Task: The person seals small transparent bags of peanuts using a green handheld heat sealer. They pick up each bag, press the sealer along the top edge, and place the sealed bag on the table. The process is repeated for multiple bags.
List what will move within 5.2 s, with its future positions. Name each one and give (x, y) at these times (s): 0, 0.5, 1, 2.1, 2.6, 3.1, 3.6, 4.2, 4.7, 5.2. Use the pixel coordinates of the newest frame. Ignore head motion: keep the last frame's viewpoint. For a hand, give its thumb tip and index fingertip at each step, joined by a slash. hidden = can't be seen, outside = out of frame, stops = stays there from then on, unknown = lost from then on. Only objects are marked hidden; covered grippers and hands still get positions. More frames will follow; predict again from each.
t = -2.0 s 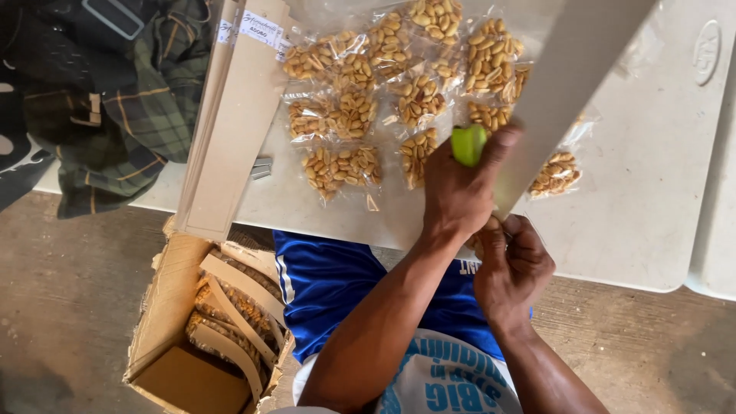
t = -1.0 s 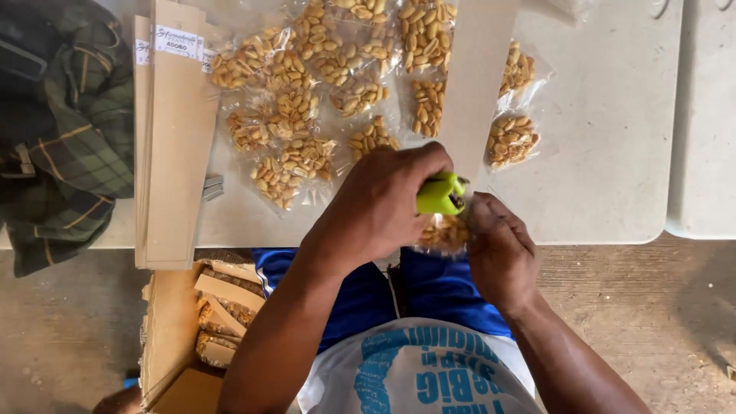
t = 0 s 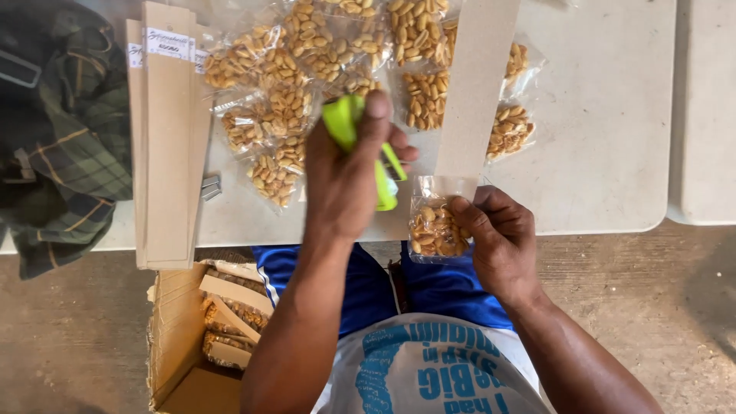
green stapler: (359, 144) (412, 131) (469, 97) (468, 162) (457, 161) (448, 96) (458, 109) (466, 110) (355, 162) (377, 250)
long cardboard strip: (476, 90) (488, 79) (618, 80) (562, 84) (552, 85) (540, 84) (543, 87) (548, 76) (617, 73) (614, 70)
small bag of peanuts: (438, 227) (447, 238) (509, 214) hidden hidden hidden hidden hidden hidden hidden
small bag of peanuts: (508, 130) (508, 130) (509, 131) (488, 216) (487, 218) (476, 222) (475, 223) (481, 229) (514, 207) (519, 206)
small bag of peanuts: (366, 143) (366, 143) (366, 143) (366, 143) (366, 143) (366, 143) (366, 143) (366, 143) (376, 144) (389, 198)
left hand: (380, 108)/(395, 115) (456, 108)/(433, 152) (500, 117)/(472, 97) (500, 168)/(474, 155) (487, 166)/(469, 151) (506, 88)/(473, 104) (521, 100)/(480, 124) (522, 89)/(495, 130) (373, 172)/(353, 141) (369, 227)/(376, 218)
right hand: (457, 202)/(457, 217) (458, 203)/(454, 214) (544, 192)/(547, 213) (515, 189)/(516, 204) (515, 187)/(515, 211) (507, 194)/(503, 216) (502, 195)/(495, 207) (499, 194)/(489, 179) (550, 183)/(555, 180) (557, 174)/(562, 188)

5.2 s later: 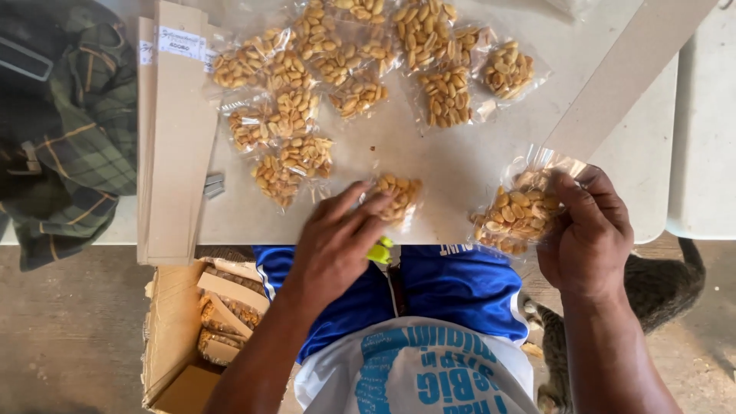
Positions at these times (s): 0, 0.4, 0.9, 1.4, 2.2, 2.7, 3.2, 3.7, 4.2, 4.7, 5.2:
green stapler: (381, 250) (372, 196) (427, 218) (452, 198) (431, 194) (452, 172) (454, 165) (409, 107) (392, 84) (456, 92) (465, 100)
long cardboard strip: (623, 78) (594, 80) (548, 88) (548, 88) (535, 96) (539, 98) (540, 99) (537, 96) (549, 99) (553, 95) (554, 89)
small bag of peanuts: (523, 210) (505, 210) (482, 243) hidden hidden hidden hidden hidden hidden hidden hidden
small bag of peanuts: (394, 198) (399, 198) (474, 216) (484, 220) (473, 225) (473, 232) (471, 231) (465, 222) (470, 222) (468, 226) (470, 232)
small bag of peanuts: (307, 156) (333, 156) (343, 155) stops
left hand: (373, 226)/(381, 217) (381, 211)/(362, 186) (469, 240)/(445, 205) (488, 199)/(460, 172) (475, 210)/(451, 178) (495, 183)/(462, 168) (494, 175)/(465, 162) (461, 86)/(451, 90) (441, 41)/(430, 72) (523, 82)/(481, 113) (524, 70)/(486, 126)
right hand: (563, 180)/(568, 193) (540, 177)/(556, 197) (512, 193)/(511, 202) (512, 200)/(498, 216) (492, 205)/(486, 211) (497, 207)/(491, 210) (499, 201)/(494, 209) (498, 198)/(500, 217) (505, 197)/(508, 222) (499, 196)/(508, 224) (491, 194)/(480, 191)

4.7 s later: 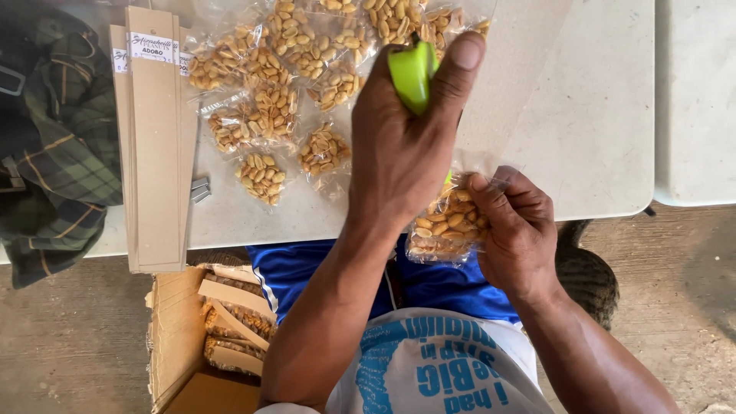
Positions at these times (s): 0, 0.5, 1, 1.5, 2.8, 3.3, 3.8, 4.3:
green stapler: (412, 76) (425, 84) (412, 84) (342, 269) (384, 143) (357, 136) (371, 127) (374, 125)
long cardboard strip: (520, 75) (521, 69) (529, 30) outside (463, 50) (461, 56) (468, 54) (467, 55)
small bag of peanuts: (451, 213) (453, 220) (450, 211) (482, 161) hidden hidden hidden hidden
small bag of peanuts: (324, 151) (324, 151) (324, 151) (330, 202) (413, 209) (412, 212) (417, 208) (420, 206)
left hand: (471, 60)/(443, 96) (475, 48)/(451, 110) (448, 68)/(437, 109) (333, 241)/(328, 249) (439, 168)/(390, 143) (415, 156)/(374, 138) (418, 140)/(377, 130) (423, 133)/(381, 128)
right hand: (477, 180)/(487, 207) (469, 179)/(458, 177) (475, 170)/(482, 195) (521, 127)/(546, 143) (444, 181)/(435, 178) (443, 175)/(445, 177) (446, 173)/(444, 172) (447, 165)/(448, 170)

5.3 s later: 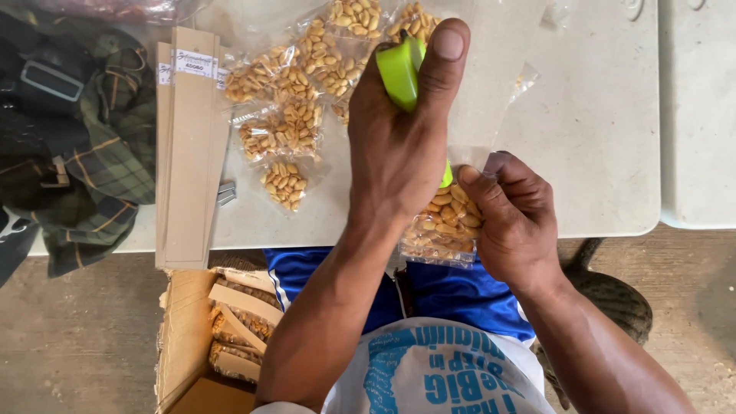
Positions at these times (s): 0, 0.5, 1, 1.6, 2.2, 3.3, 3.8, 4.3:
green stapler: (403, 75) (371, 71) (255, 154) (416, 185) (382, 172) (399, 126) (400, 41) (405, 34)
long cardboard strip: (497, 69) (499, 44) (531, 43) (522, 52) (506, 62) (502, 59) (512, 57) (516, 51)
small bag of peanuts: (446, 210) (441, 210) (464, 175) hidden hidden hidden hidden hidden
small bag of peanuts: (283, 184) (283, 184) (283, 184) (460, 174) (452, 183) (454, 185) (458, 196) (457, 195)
left hand: (453, 38)/(426, 102) (408, 34)/(415, 101) (287, 157)/(260, 145) (441, 186)/(411, 168) (442, 166)/(406, 141) (448, 119)/(405, 113) (468, 3)/(453, 21) outside/(438, 56)
right hand: (465, 170)/(479, 198) (457, 162)/(452, 175) (501, 139)/(518, 162) (499, 157)/(491, 169) (475, 147)/(482, 175) (479, 145)/(492, 170) (476, 150)/(488, 189) (474, 145)/(491, 187)

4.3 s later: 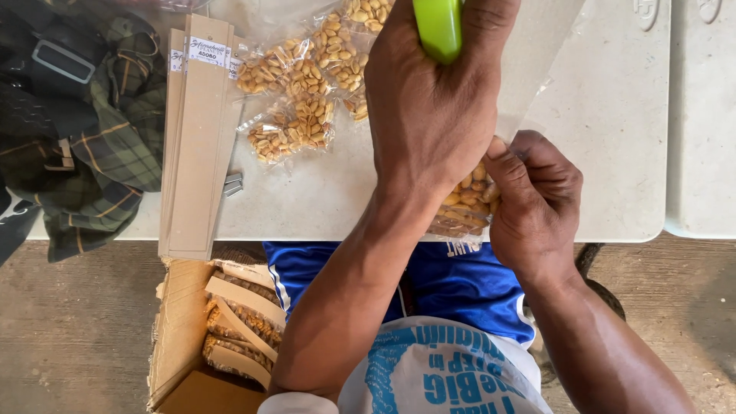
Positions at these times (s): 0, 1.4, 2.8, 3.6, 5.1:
green stapler: (439, 26) (293, 126) (434, 160) (414, 165) (621, 57)
long cardboard strip: (538, 52) (556, 41) (556, 56) (513, 59) outside
small bag of peanuts: (471, 193) (477, 148) hidden hidden hidden
small bag of peanuts: (270, 139) hidden (491, 218) (463, 207) (463, 211)
left hand: outside/(468, 51) (320, 134)/(280, 125) (485, 155)/(454, 149) (463, 156)/(426, 156) (632, 125)/outside
right hand: (490, 144)/(505, 187) (528, 106)/(537, 144) (513, 171)/(511, 181) (487, 171)/(486, 177) (536, 134)/(540, 141)

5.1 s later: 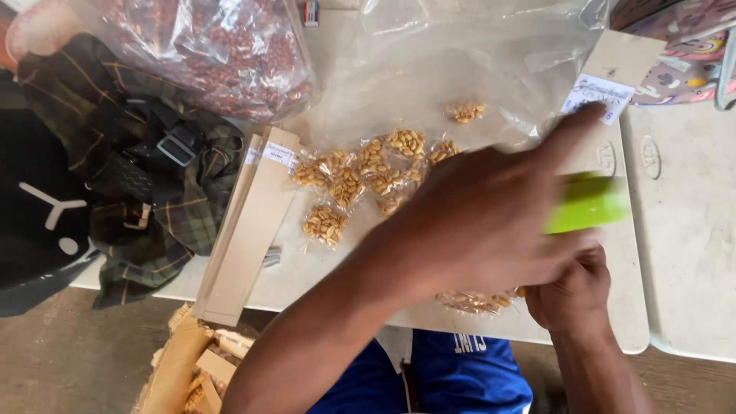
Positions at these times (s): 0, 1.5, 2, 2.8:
green stapler: (584, 202) (439, 212) (377, 180) (459, 153)
long cardboard strip: (598, 101) (529, 153) (528, 181) (538, 165)
small bag of peanuts: (477, 297) (476, 263) (481, 266) (481, 277)
left hand: (596, 244)/(611, 109) (485, 219)/(464, 207) (427, 169)/(429, 164) (512, 141)/(483, 181)
right hand: (533, 242)/(537, 248) (502, 236)/(512, 241) (511, 237)/(521, 248) (496, 231)/(512, 270)

